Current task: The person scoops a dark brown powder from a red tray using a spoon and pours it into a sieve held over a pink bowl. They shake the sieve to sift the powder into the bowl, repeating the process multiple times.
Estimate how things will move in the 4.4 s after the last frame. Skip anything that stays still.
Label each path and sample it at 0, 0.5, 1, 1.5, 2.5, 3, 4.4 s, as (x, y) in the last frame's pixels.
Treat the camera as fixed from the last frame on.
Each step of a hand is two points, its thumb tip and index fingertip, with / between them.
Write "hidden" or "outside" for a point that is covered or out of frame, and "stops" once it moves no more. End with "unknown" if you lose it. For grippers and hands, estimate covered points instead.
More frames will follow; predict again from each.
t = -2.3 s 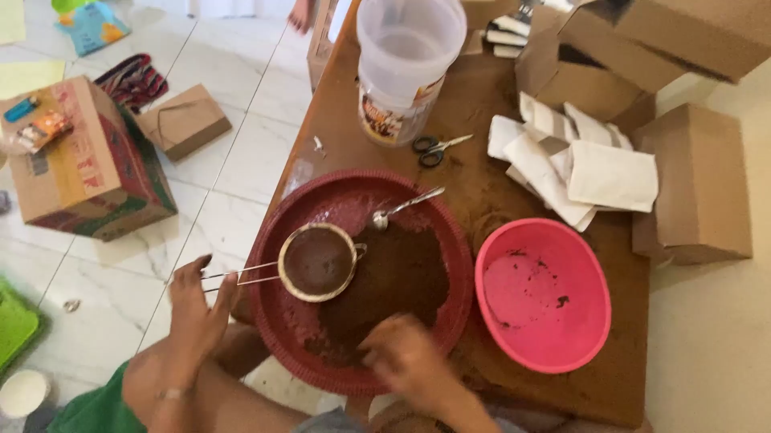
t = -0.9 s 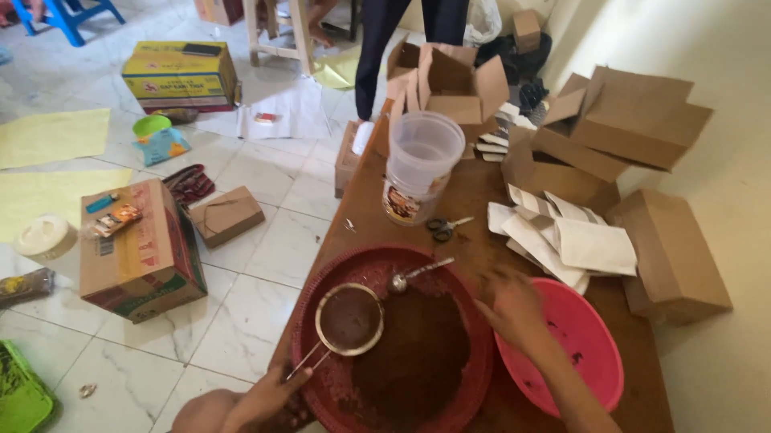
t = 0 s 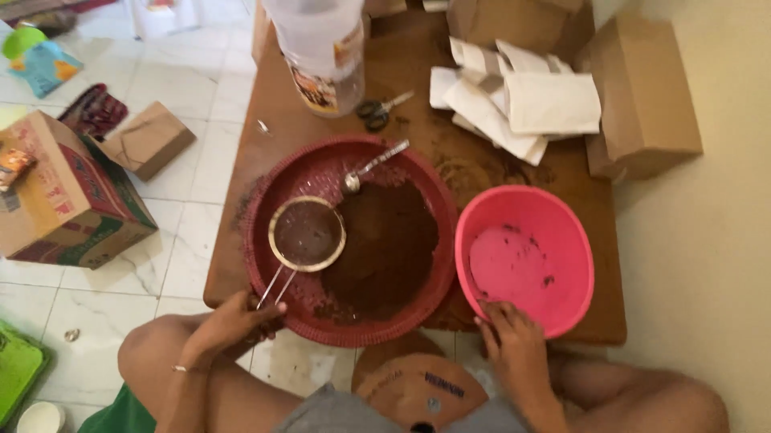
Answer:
metal mesh sieve: (306, 233) (307, 242) (319, 241) (326, 207) (322, 202) (327, 206) (322, 211)
metal spoon: (372, 165) (372, 165) (374, 183) (430, 200) (417, 215) (408, 207) (383, 195)
left hand: (281, 310)/(277, 325) (264, 292)/(255, 306) (261, 290)/(260, 281) (271, 258)/(268, 252) (271, 253)/(273, 253) (273, 259)/(279, 254) (270, 256)/(277, 259)
right hand: (481, 324)/(485, 305) (415, 213)/(414, 192) (401, 176)/(393, 164) (455, 205)/(457, 204) (445, 219)/(451, 233) (440, 212)/(439, 227) (411, 204)/(403, 210)

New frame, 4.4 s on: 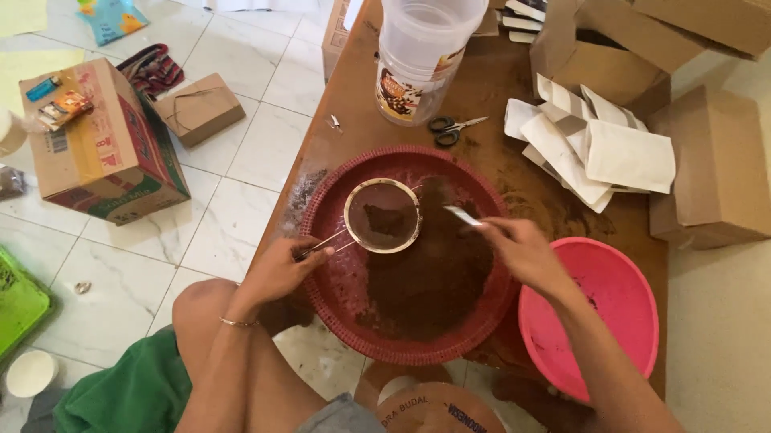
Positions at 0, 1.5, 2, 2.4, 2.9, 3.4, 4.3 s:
metal mesh sieve: (383, 215) (375, 208) (373, 217) (376, 219) (398, 215) (396, 212) (392, 203)
metal spoon: (461, 215) (488, 224) (494, 224) (460, 203) (452, 198) (481, 238) (468, 249)
left hand: (326, 254)/(330, 258) (315, 256)/(318, 250) (314, 261)/(314, 256) (315, 260)/(318, 257) (335, 251)/(341, 251) (335, 247)/(340, 249) (326, 239)/(333, 238)
right hand: (486, 229)/(472, 232) (521, 241)/(503, 220) (515, 238)/(496, 227) (474, 220)/(466, 198) (478, 220)/(467, 208) (505, 250)/(503, 248) (491, 282)/(483, 259)

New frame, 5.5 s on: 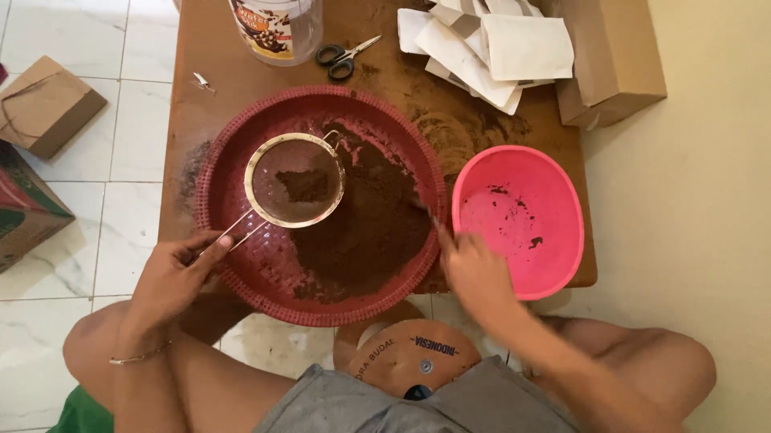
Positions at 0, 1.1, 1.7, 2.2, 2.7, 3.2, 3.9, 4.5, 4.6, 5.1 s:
metal mesh sieve: (294, 180) (295, 180) (289, 186) (303, 218) (311, 239) (293, 260) (245, 210) (255, 205) (264, 190) (347, 136)
metal spoon: (432, 220) (427, 200) (417, 267) (402, 269) stops
left hand: (226, 244)/(235, 244) (226, 245)/(232, 241) (224, 264)/(232, 251) (234, 286)/(239, 270) (242, 325)/(235, 331) (180, 347)/(141, 373) (202, 303)/(199, 303) (208, 308)/(218, 309) (206, 293)/(222, 290) (276, 225)/(262, 234)
right hand: (452, 252)/(441, 210) (427, 239)/(433, 210) (414, 303)/(431, 268) (431, 382)/(426, 343) (450, 363)/(445, 328) (575, 329)/(545, 318) (515, 259)/(487, 238) (418, 349)/(380, 340) (413, 336)/(379, 351) (506, 257)/(478, 233)

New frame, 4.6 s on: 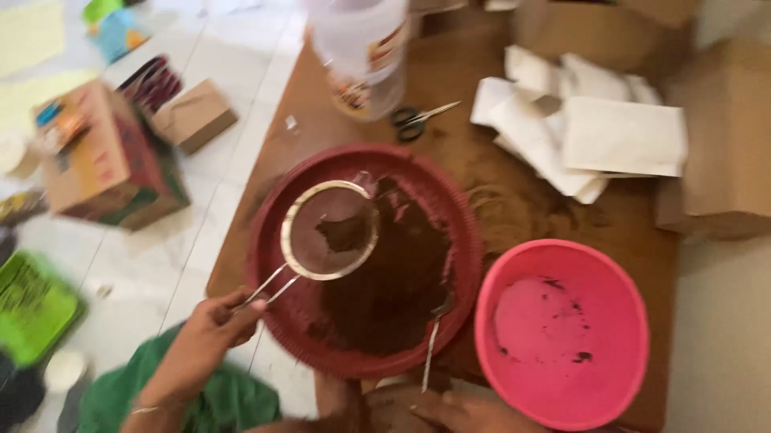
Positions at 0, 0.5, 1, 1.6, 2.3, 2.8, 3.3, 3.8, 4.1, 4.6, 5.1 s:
metal mesh sieve: (329, 230) (404, 202) (463, 246) (613, 276) (633, 284) (632, 282) (629, 266) (624, 269) (624, 279) (631, 273) (608, 288)
left hand: (260, 309)/(274, 308) (321, 270)/(310, 275) (367, 275)/(359, 285) (496, 292)/(477, 290) (500, 280)/(500, 279) (497, 275)/(494, 280) (494, 262)/(488, 272) (490, 263)/(472, 273) (482, 268)/(463, 280) (489, 263)/(489, 269) (473, 270)/(451, 280)
right hand: (424, 410)/(390, 410) (546, 360)/(522, 323) (582, 283)/(567, 233) (672, 312)/(689, 245) (718, 312)/(736, 239) (746, 326)/(724, 230) (747, 321)/(737, 228) (720, 304)/(734, 227) (720, 304)/(730, 223) (711, 309)/(735, 228) outside/(743, 228)

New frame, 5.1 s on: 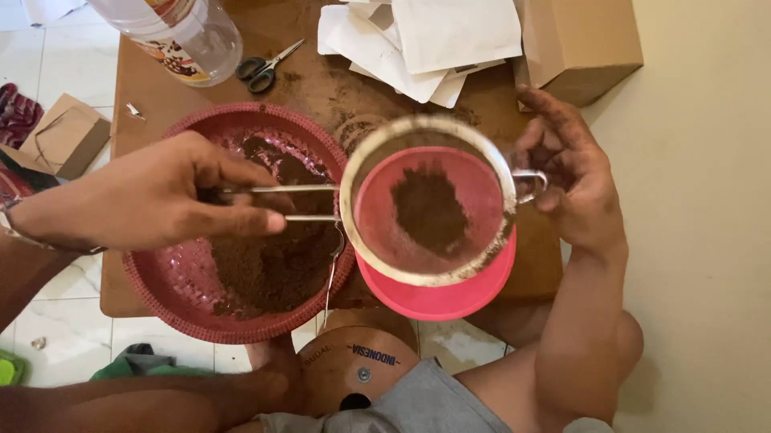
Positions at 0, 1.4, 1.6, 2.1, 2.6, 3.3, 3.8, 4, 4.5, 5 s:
metal mesh sieve: (428, 200) (437, 187) (440, 194) (452, 186) (465, 195) (484, 198) (497, 197) (502, 190) (511, 212) (492, 217)
left hand: (273, 228)/(269, 244) (274, 219)/(287, 227) (283, 224)/(293, 232) (301, 214)/(327, 211) (310, 214)/(336, 212) (327, 216)/(357, 213) (342, 214)/(374, 205) (350, 210)/(377, 202) (350, 219)/(379, 211) (333, 225)/(353, 225)
right hand: (543, 206)/(526, 95) (557, 210)/(531, 91) (550, 209)/(537, 92) (558, 221)/(553, 104) (571, 220)/(568, 106) (576, 225)/(590, 114) (627, 245)/(599, 116) (629, 243)/(602, 118) (639, 249)/(613, 116) (622, 248)/(598, 118)

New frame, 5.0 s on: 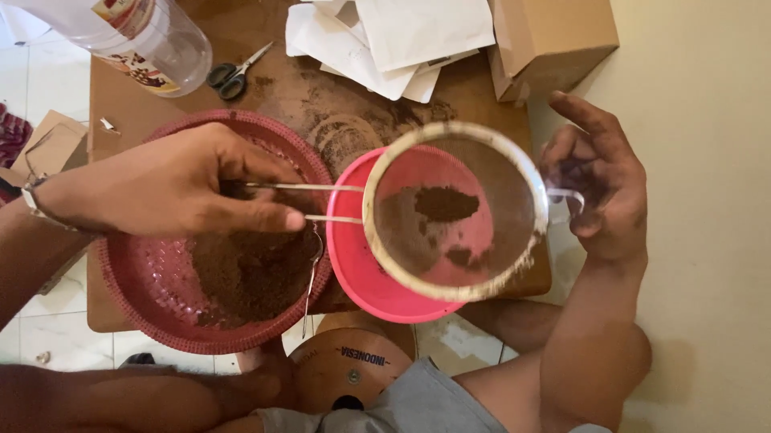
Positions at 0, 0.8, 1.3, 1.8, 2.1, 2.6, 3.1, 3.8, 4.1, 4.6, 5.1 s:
metal mesh sieve: (455, 210) (404, 194) (391, 180) (388, 193) (382, 181) (383, 186) (386, 190) (344, 162) (255, 186) (203, 191) (214, 189)
metal spoon: (313, 274) (313, 274) (313, 274) (313, 274) (313, 274) (313, 274) (313, 274) (313, 274) (313, 274) (307, 272) (315, 252)
left hand: (287, 230)/(313, 229) (237, 231)/(244, 243) (232, 227)/(238, 239) (230, 239)/(246, 244) (226, 236)/(236, 246) (222, 236)/(236, 243) (213, 239)/(226, 246) (187, 223)/(218, 216) (157, 267)/(162, 278) (187, 293)/(194, 280) (201, 283)/(207, 269)
right hand: (584, 236)/(562, 98) (502, 216)/(506, 75) (491, 213)/(488, 74) (475, 194)/(482, 74) (481, 200)/(479, 73) (487, 206)/(479, 72) (508, 218)/(485, 73) (511, 205)/(500, 72) (429, 297)/(376, 277) (336, 302)/(346, 275) (357, 296)/(363, 263)

